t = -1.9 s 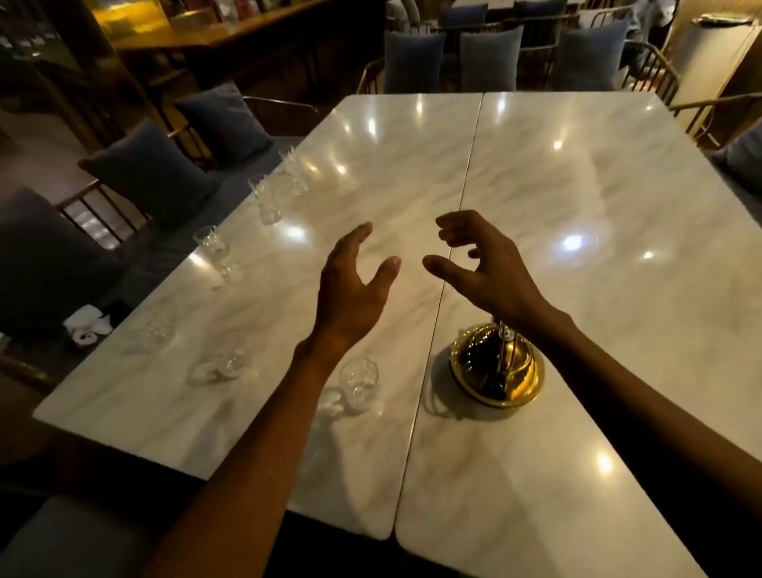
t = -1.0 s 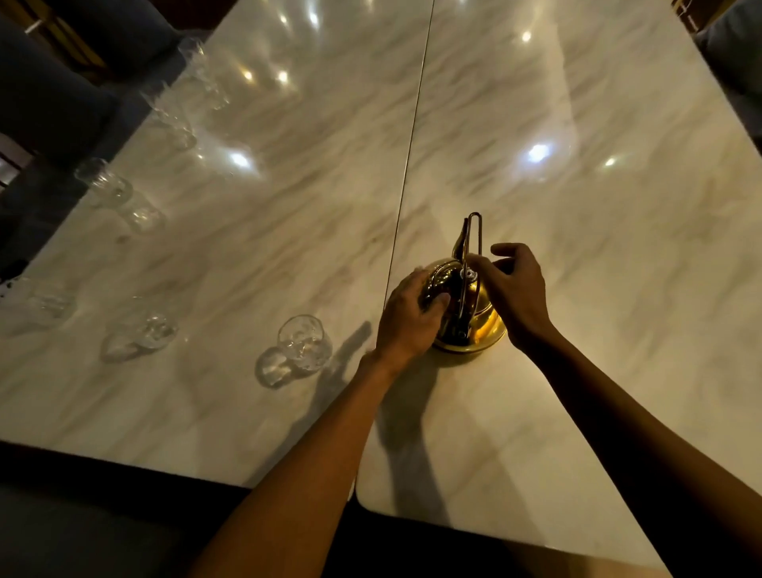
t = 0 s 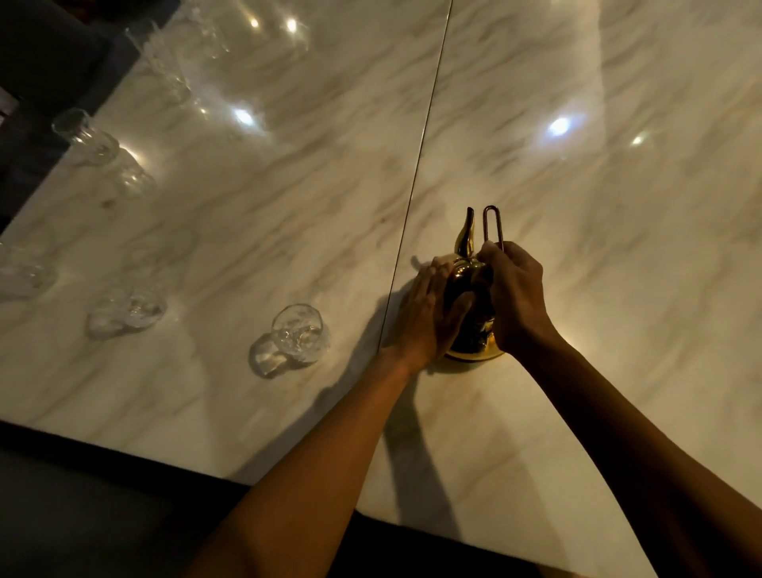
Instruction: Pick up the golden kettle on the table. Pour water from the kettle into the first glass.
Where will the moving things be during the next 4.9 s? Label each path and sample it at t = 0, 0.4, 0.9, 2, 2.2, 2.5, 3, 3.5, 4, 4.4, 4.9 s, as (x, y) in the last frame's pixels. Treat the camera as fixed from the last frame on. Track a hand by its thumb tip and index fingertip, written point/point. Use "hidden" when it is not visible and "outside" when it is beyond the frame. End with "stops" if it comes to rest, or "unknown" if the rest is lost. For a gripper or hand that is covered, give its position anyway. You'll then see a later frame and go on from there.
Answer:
golden kettle: (469, 306) (445, 356) (366, 412) (335, 448) (339, 448) (343, 442) (345, 434) (347, 429) (351, 426) stops
left hand: (471, 291)/(451, 260) (455, 346)/(428, 306) (386, 402)/(359, 355) (347, 433)/(331, 389) (351, 430)/(333, 391) (351, 424)/(336, 382) (351, 417)/(340, 380) (352, 410)/(344, 385) (356, 404)/(347, 384) stops
right hand: (485, 245)/(473, 256) (455, 299)/(444, 316) (368, 359)/(353, 377) (300, 368)/(303, 381) (298, 363)/(301, 380) (293, 354)/(302, 378) (291, 347)/(297, 369) stops

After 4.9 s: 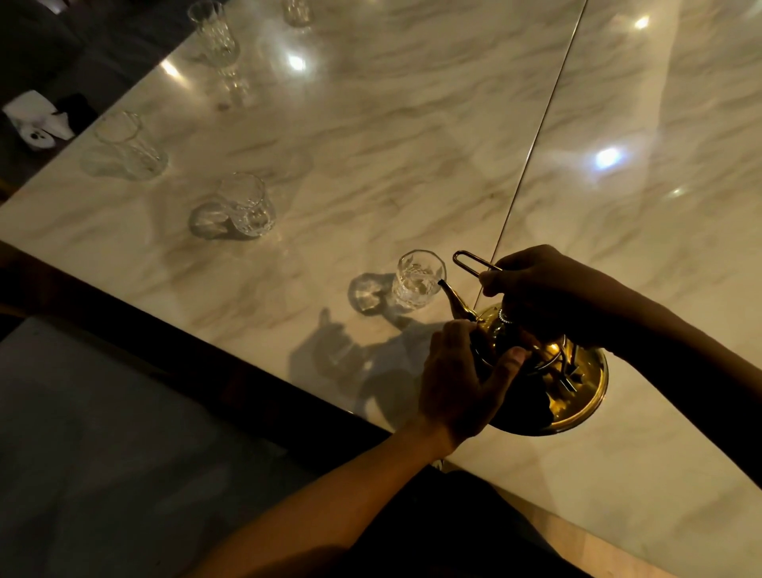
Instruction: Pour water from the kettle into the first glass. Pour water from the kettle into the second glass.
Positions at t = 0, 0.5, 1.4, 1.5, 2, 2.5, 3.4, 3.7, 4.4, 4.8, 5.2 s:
golden kettle: (531, 364) (530, 365) (525, 372) (522, 370) (496, 375) (464, 370) (289, 291) (226, 246) (212, 248) (217, 247) (227, 254)
left hand: (520, 351)/(487, 333) (519, 351)/(485, 334) (516, 358)/(481, 335) (514, 356)/(479, 335) (503, 368)/(471, 337) (466, 370)/(444, 324) (290, 279)/(287, 244) (240, 250)/(243, 218) (210, 243)/(229, 227) (214, 243)/(230, 228) (225, 252)/(237, 235)
right hand: (479, 277)/(485, 298) (478, 279)/(485, 300) (479, 284)/(483, 303) (477, 282)/(481, 304) (490, 293)/(483, 312) (469, 286)/(456, 304) (266, 191)/(253, 211) (208, 148)/(197, 173) (182, 149)/(175, 170) (182, 149)/(175, 166) (194, 157)/(185, 176)

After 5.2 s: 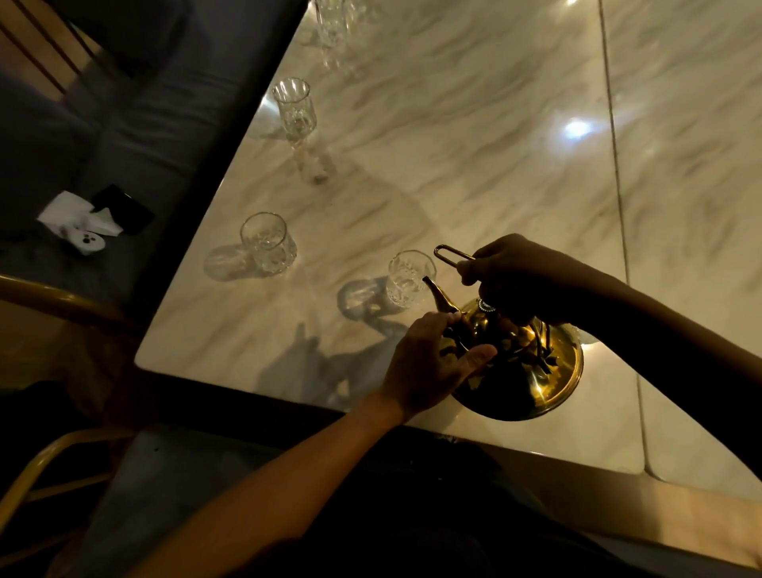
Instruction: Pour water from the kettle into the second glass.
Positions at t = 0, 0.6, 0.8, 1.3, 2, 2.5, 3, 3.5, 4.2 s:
golden kettle: (511, 354) (513, 351) (518, 351) (521, 347) (517, 342) (512, 344) (494, 354) (485, 370) (437, 347)
left hand: (487, 348)/(464, 323) (492, 347)/(467, 318) (494, 348)/(471, 318) (498, 344)/(474, 315) (494, 341)/(470, 311) (491, 343)/(467, 315) (475, 347)/(457, 316) (470, 368)/(453, 324) (431, 359)/(409, 303)
right hand: (458, 267)/(462, 288) (460, 267)/(465, 286) (459, 267)/(467, 286) (460, 261)/(468, 282) (456, 259)/(464, 278) (452, 260)/(460, 280) (447, 264)/(451, 284) (459, 277)/(458, 299) (413, 262)/(410, 282)

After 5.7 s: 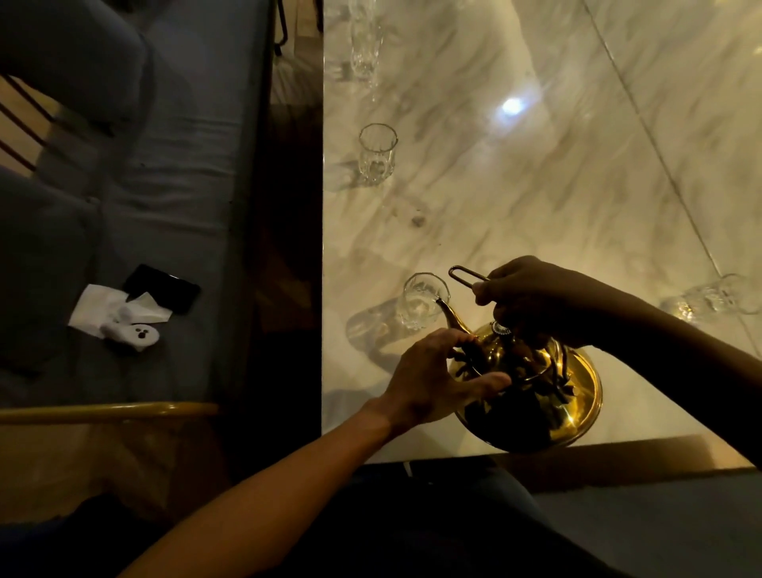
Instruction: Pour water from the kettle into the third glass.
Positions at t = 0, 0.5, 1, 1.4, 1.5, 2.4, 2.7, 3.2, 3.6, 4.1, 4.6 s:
golden kettle: (524, 381) (534, 383) (528, 381) (523, 382) (520, 384) (521, 390) (531, 387) (508, 396) (420, 379) (339, 280) (349, 204)
left hand: (503, 377)/(483, 344) (512, 378)/(493, 347) (506, 375)/(488, 346) (501, 376)/(482, 346) (500, 378)/(481, 346) (499, 384)/(479, 347) (512, 386)/(484, 345) (493, 400)/(475, 340) (418, 385)/(426, 319) (337, 266)/(353, 216) (342, 186)/(353, 159)
right hand: (473, 293)/(475, 309) (477, 296)/(482, 313) (471, 293)/(476, 310) (467, 296)/(471, 314) (465, 299)/(470, 315) (474, 301)/(475, 317) (481, 303)/(486, 320) (492, 311)/(487, 332) (441, 282)/(429, 302) (362, 162)/(356, 169) (359, 94)/(351, 98)

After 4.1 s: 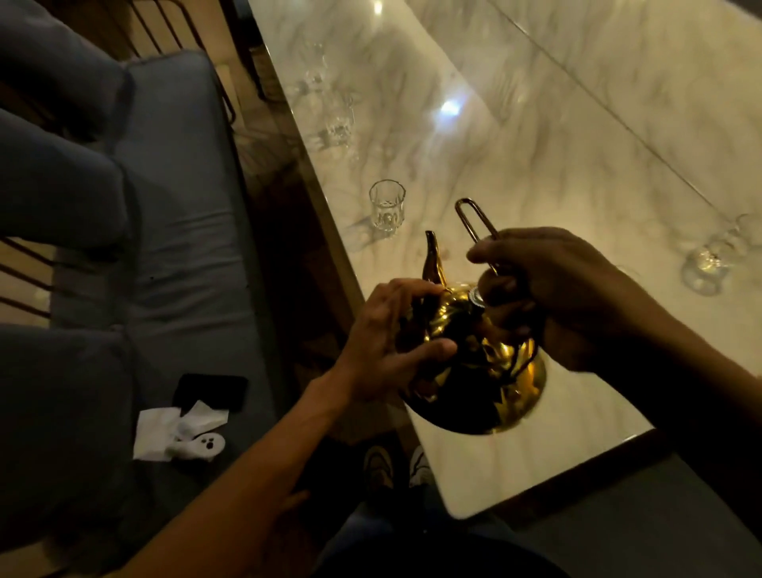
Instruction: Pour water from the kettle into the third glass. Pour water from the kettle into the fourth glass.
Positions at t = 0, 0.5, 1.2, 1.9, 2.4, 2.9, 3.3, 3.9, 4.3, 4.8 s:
golden kettle: (473, 355) (429, 276) (384, 222) (387, 208) (376, 205) (371, 203) (371, 204) (372, 206) (372, 206) (365, 207)
left hand: (453, 340)/(443, 288) (413, 261)/(404, 231) (380, 229)/(390, 209) (381, 209)/(391, 203) (375, 212)/(385, 205) (370, 210)/(382, 203) (370, 211)/(382, 204) (371, 213)/(384, 206) (370, 214)/(383, 204) (364, 214)/(380, 204)
right hand: (471, 251)/(475, 261) (416, 182)/(414, 189) (386, 159)/(380, 168) (380, 152)/(378, 155) (373, 147)/(369, 152) (371, 147)/(367, 152) (373, 149)/(368, 156) stops

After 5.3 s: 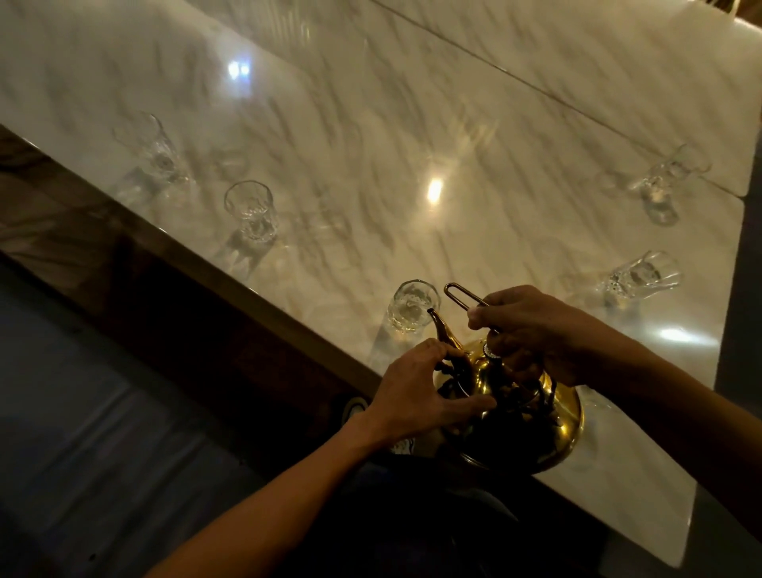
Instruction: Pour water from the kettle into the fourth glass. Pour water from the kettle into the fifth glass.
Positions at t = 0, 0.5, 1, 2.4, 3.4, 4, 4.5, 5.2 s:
golden kettle: (510, 402) (500, 401) (345, 311) (226, 249) (249, 258) (260, 251) (262, 247) (255, 242)
left hand: (490, 400)/(469, 354) (492, 408)/(465, 348) (347, 342)/(346, 281) (223, 255)/(236, 226) (237, 254)/(250, 229) (249, 247)/(258, 223) stops
right hand: (467, 317)/(470, 332) (478, 321)/(480, 342) (322, 216)/(322, 249) (196, 167)/(186, 173) (219, 177)/(205, 181) (228, 167)/(210, 172) (229, 168)/(212, 170) (219, 164)/(205, 169)

